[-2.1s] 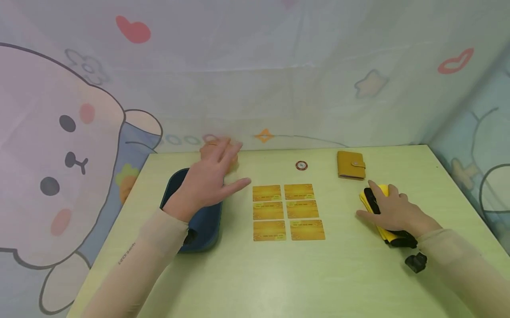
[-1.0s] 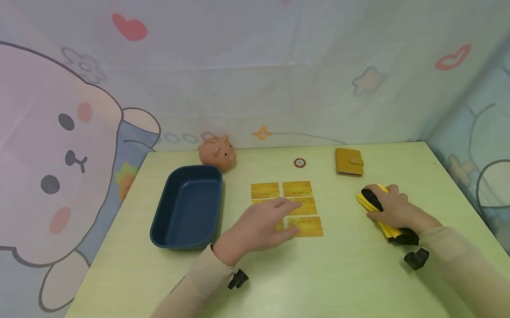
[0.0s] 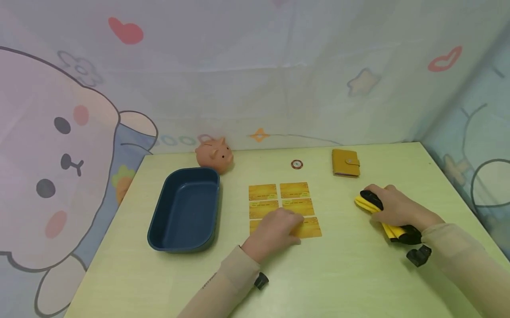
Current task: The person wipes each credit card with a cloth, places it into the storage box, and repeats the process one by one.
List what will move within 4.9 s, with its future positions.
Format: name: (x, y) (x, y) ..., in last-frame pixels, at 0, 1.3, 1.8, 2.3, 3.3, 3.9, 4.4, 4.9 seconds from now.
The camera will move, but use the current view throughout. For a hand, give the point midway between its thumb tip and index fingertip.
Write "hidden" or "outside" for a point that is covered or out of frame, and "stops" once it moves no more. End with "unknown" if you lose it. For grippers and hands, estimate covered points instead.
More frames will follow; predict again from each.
yellow and black cloth: (382, 216) (375, 204) (361, 198) (353, 196) (304, 192) (297, 193) (295, 187) (304, 187)
gold credit card: (304, 227) (306, 228) (308, 226) (303, 216) (293, 199) hidden hidden (283, 189)
left hand: (295, 231) (297, 223) (297, 217) (293, 206) (282, 195) (282, 191) (278, 187) (272, 183)
right hand: (358, 201) (355, 192) (342, 187) (333, 185) (295, 192) (280, 198) (281, 194) (290, 194)

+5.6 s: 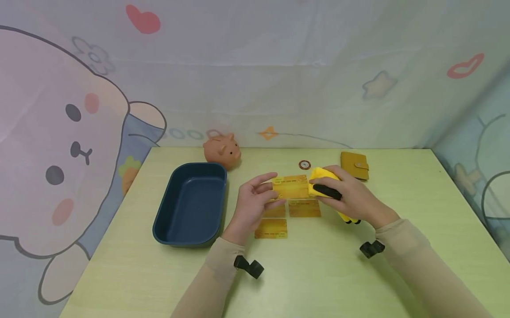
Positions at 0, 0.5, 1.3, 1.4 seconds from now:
right hand: (309, 191) (317, 184) (316, 179) (315, 180)

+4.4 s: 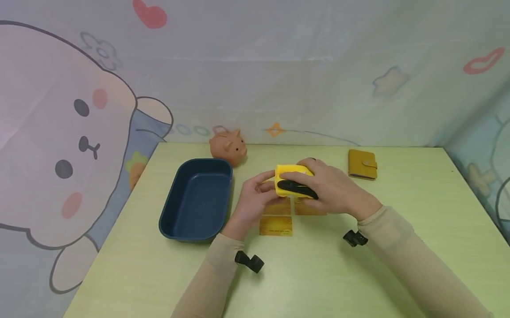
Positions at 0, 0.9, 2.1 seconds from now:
yellow and black cloth: (295, 182) (300, 181) (332, 169)
left hand: (277, 179) (279, 176) (261, 173)
right hand: (287, 188) (289, 186) (318, 172)

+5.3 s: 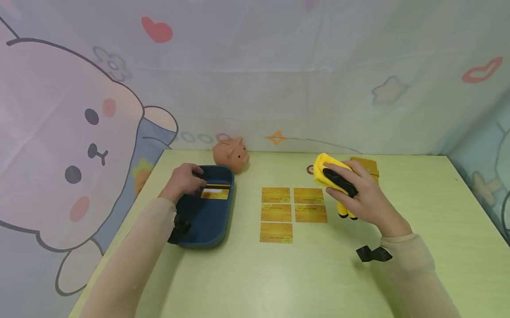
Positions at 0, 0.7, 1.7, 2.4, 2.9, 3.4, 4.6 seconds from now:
yellow and black cloth: (335, 177) (341, 177) (347, 176) stops
left hand: (207, 176) (262, 184) (300, 210) (301, 209) (302, 209) (301, 210) (306, 201)
right hand: (322, 178) (326, 179) (333, 177) stops

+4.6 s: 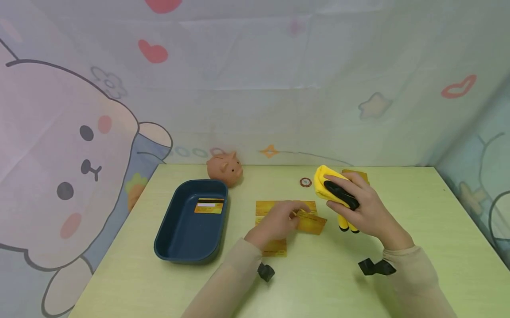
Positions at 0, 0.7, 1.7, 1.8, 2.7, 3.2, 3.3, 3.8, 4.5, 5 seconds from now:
yellow and black cloth: (335, 188) (322, 195) (301, 205) (301, 205) (315, 201) (321, 199) (323, 197) (332, 189) stops
gold credit card: (310, 223) (297, 212) hidden hidden (289, 201) (285, 198) (284, 197) (287, 197) (290, 202) (290, 197)
left hand: (299, 212) (284, 203) (288, 199) (288, 199) (278, 194) (272, 192) (271, 191) (272, 196) (277, 197) (277, 198)
right hand: (322, 190) (309, 197) (289, 209) (289, 208) (301, 203) (308, 201) (310, 199) (316, 191) stops

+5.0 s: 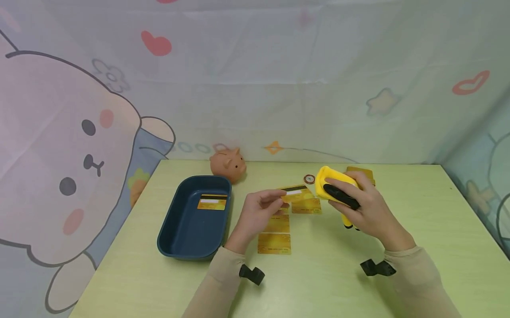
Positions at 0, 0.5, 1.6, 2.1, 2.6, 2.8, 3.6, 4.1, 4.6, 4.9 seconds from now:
yellow and black cloth: (337, 189) (334, 191) (312, 203) (310, 205) (310, 205) (314, 203) (321, 201) (326, 198) (331, 195) (336, 192)
gold credit card: (295, 195) (297, 197) hidden hidden hidden (292, 202) (294, 199) (291, 195) (289, 195) (283, 195)
left hand: (282, 196) (282, 198) (293, 201) (294, 199) (291, 196) (289, 195) (280, 190) (276, 188) (273, 189) (268, 188)
right hand: (322, 191) (320, 193) (299, 206) (296, 207) (299, 207) (301, 206) (306, 203) (313, 201) (316, 197) (320, 194)

